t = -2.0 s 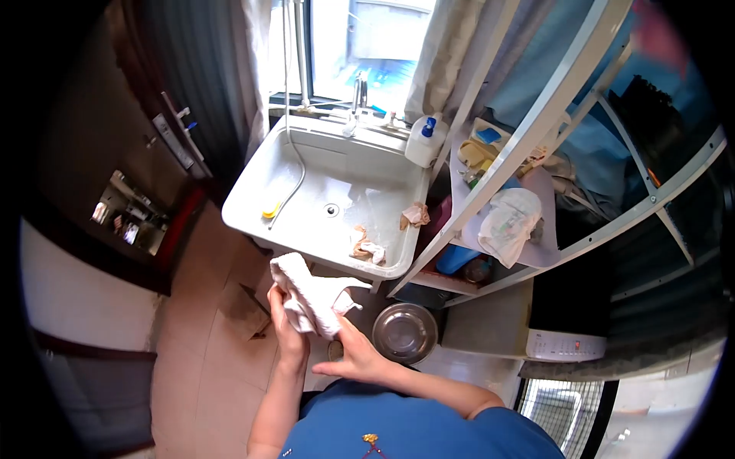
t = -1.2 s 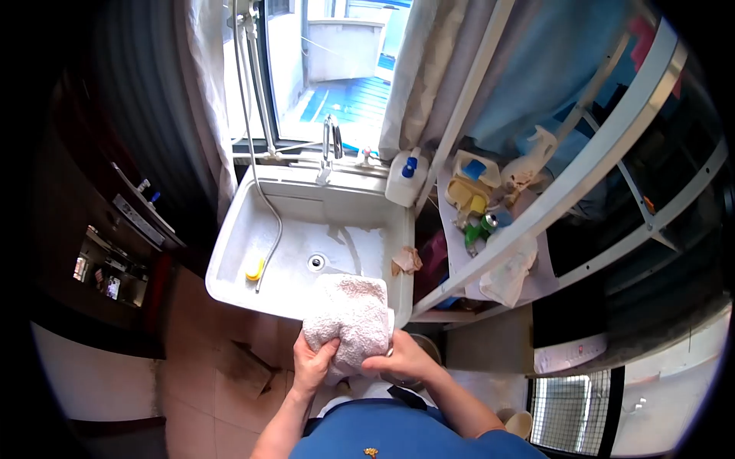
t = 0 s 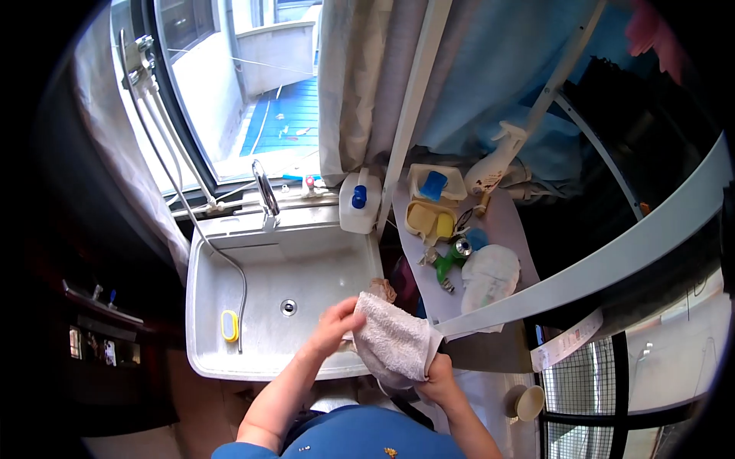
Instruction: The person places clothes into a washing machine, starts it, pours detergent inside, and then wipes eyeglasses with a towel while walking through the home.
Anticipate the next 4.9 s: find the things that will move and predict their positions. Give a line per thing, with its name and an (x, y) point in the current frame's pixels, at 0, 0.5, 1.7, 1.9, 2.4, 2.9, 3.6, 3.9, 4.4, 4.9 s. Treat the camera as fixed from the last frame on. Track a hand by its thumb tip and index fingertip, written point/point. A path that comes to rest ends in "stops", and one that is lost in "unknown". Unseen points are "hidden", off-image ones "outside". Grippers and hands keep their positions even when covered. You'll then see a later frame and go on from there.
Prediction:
pale pink towel: (394, 341) (391, 349) (407, 365) (408, 365) (378, 344) (370, 302) (238, 350) (236, 432) (182, 455) (189, 446)
thin-framed eyeglasses: (464, 220) (464, 220) hidden hidden (409, 209) (291, 287) (232, 405) outside outside (174, 452)
left hand: (365, 318)/(370, 303) (438, 206)/(429, 180) (476, 220)/(466, 214) (471, 217)/(464, 210) (411, 183)/(421, 189) (293, 265)/(299, 265) (220, 379)/(232, 384) (179, 444)/(190, 442) outside (176, 454)/(171, 424)
right hand: (408, 372)/(401, 355) (403, 387)/(399, 367) (408, 394)/(411, 381) (409, 393)/(414, 379) (387, 376)/(386, 355) (373, 325)/(378, 300) (258, 382)/(240, 364) (236, 426)/(225, 411) outside/(188, 458) (217, 450)/(207, 452)

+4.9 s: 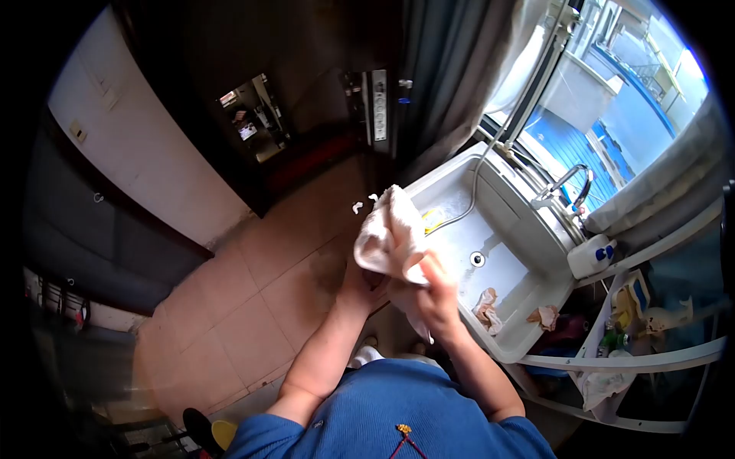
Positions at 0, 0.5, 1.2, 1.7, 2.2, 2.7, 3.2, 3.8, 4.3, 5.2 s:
pale pink towel: (393, 243) (526, 271) (536, 225) (497, 220) (438, 261) (302, 285) (201, 289) (148, 258) (120, 282) (102, 250)
thin-framed eyeglasses: (370, 229) (465, 235) (490, 215) (488, 227) (423, 242) (236, 299) (153, 332) (141, 275) (118, 287) (84, 262)
left hand: (375, 233)/(391, 213) (463, 205)/(478, 212) (499, 204)/(506, 198) (490, 225)/(493, 214) (418, 253)/(414, 223) (232, 307)/(226, 284) (165, 349)/(146, 327) (147, 279)/(133, 268) (122, 288)/(118, 291) (85, 269)/(82, 258)
right hand: (415, 274)/(409, 265) (540, 268)/(533, 252) (535, 234)/(537, 219) (496, 249)/(497, 236) (441, 274)/(433, 251) (318, 300)/(308, 286) (206, 290)/(197, 279) (156, 267)/(146, 263) (128, 285)/(119, 284) (102, 247)/(100, 248)

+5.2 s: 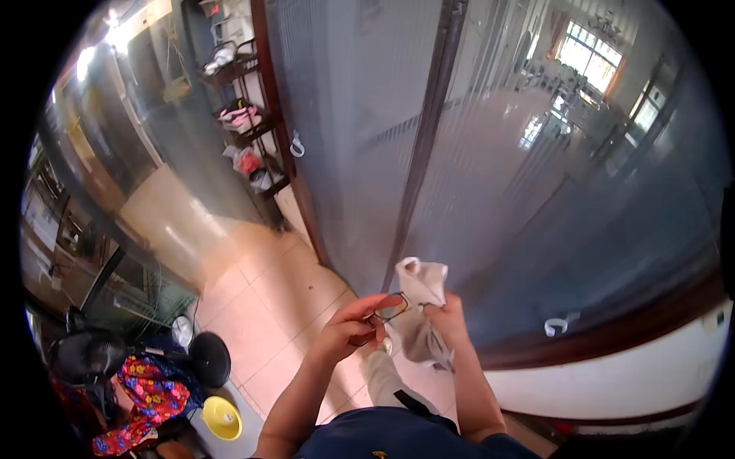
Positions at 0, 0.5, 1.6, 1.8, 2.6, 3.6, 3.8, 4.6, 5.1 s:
pale pink towel: (421, 308) (511, 213) (514, 114) (519, 109) (521, 88) (498, 65) (499, 65) (511, 64) (517, 64)
thin-framed eyeglasses: (380, 318) (453, 180) (491, 116) (487, 106) (490, 75) (495, 65) (497, 62) (507, 64) (519, 59)
grey mesh door curtain: (540, 195) (598, 141) hidden hidden hidden hidden hidden hidden hidden
left hand: (366, 334)/(386, 295) (447, 186)/(459, 167) (489, 120)/(490, 113) (488, 109)/(486, 104) (489, 73)/(491, 75) (494, 64)/(494, 64) (496, 63)/(497, 62) (506, 62)/(506, 63) (517, 58)/(518, 59)
right hand: (427, 307)/(421, 293) (523, 209)/(525, 200) (520, 121)/(520, 116) (526, 115)/(526, 112) (523, 88)/(524, 87) (498, 66)/(498, 65) (500, 66)/(499, 65) (512, 64)/(511, 63) (517, 64)/(516, 63)

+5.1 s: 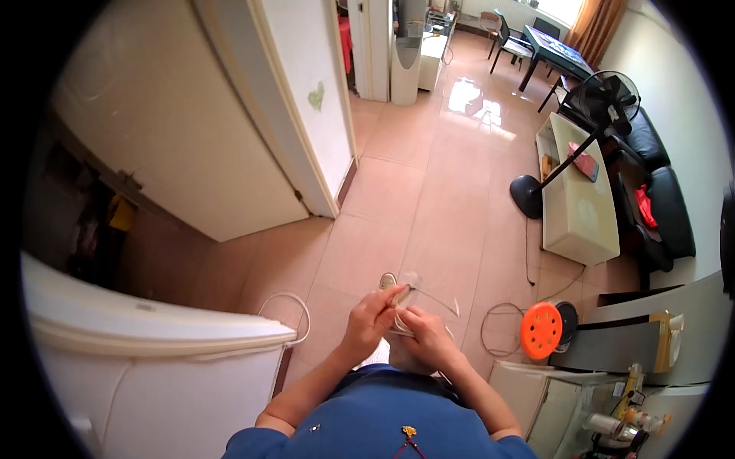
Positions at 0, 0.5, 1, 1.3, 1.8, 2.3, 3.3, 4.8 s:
pale pink towel: (404, 339) (421, 161) (421, 68) (398, 43) (372, 28) (345, 17) (276, 23) (225, 24)
thin-framed eyeglasses: (407, 296) (428, 108) (375, 46) (377, 41) (351, 27) (329, 18) (258, 25) (223, 25)
left hand: (395, 309)/(399, 285) (419, 116)/(423, 103) (370, 40)/(374, 42) (374, 39)/(373, 40) (345, 25)/(348, 26) (333, 16)/(325, 18) (261, 23)/(255, 26) (224, 26)/(222, 25)
right hand: (402, 334)/(395, 315) (426, 163)/(419, 152) (425, 70)/(419, 66) (403, 42)/(399, 40) (375, 26)/(371, 26) (348, 16)/(344, 16) (276, 22)/(274, 22) (226, 23)/(224, 24)

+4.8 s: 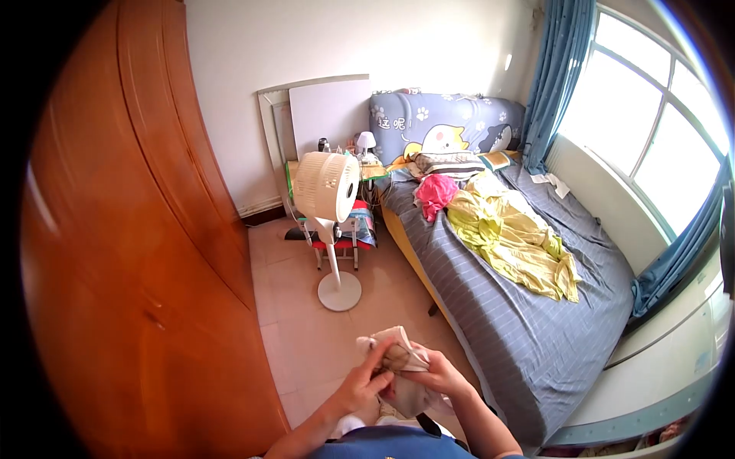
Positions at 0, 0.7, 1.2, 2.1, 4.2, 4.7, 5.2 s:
pale pink towel: (401, 367) (409, 212) (431, 174) (465, 150) (466, 162) (479, 223) (477, 259)
thin-framed eyeglasses: (394, 357) (408, 197) (420, 160) (425, 103) hidden hidden hidden
left hand: (390, 377)/(393, 342) (404, 207)/(405, 185) (422, 163)/(418, 150) (424, 107)/(422, 101) (434, 140)/(435, 134) (452, 212)/(456, 217) (483, 252)/(488, 262)
right hand: (407, 372)/(399, 351) (413, 216)/(409, 206) (434, 176)/(429, 169) (468, 148)/(469, 148) (467, 162)/(474, 164) (478, 221)/(485, 226) (470, 256)/(475, 263)

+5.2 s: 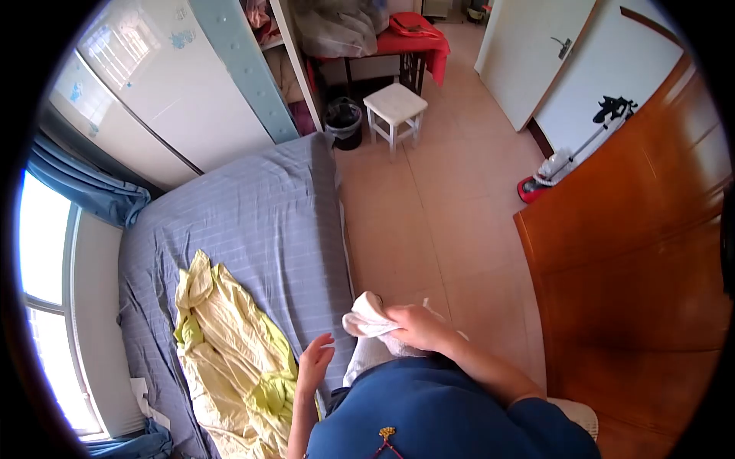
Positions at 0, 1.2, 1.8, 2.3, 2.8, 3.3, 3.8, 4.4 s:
pale pink towel: (377, 324) (501, 87) (502, 37) (502, 19) (483, 9) outside outside outside
left hand: (331, 350)/(328, 334) (493, 88)/(489, 91) (497, 33)/(494, 34) (499, 22)/(496, 21) (481, 10)/(478, 10) outside outside outside
right hand: (387, 330)/(382, 319) (515, 87)/(509, 86) (509, 43)/(508, 44) (513, 21)/(509, 21) (493, 10)/(490, 11) outside outside outside

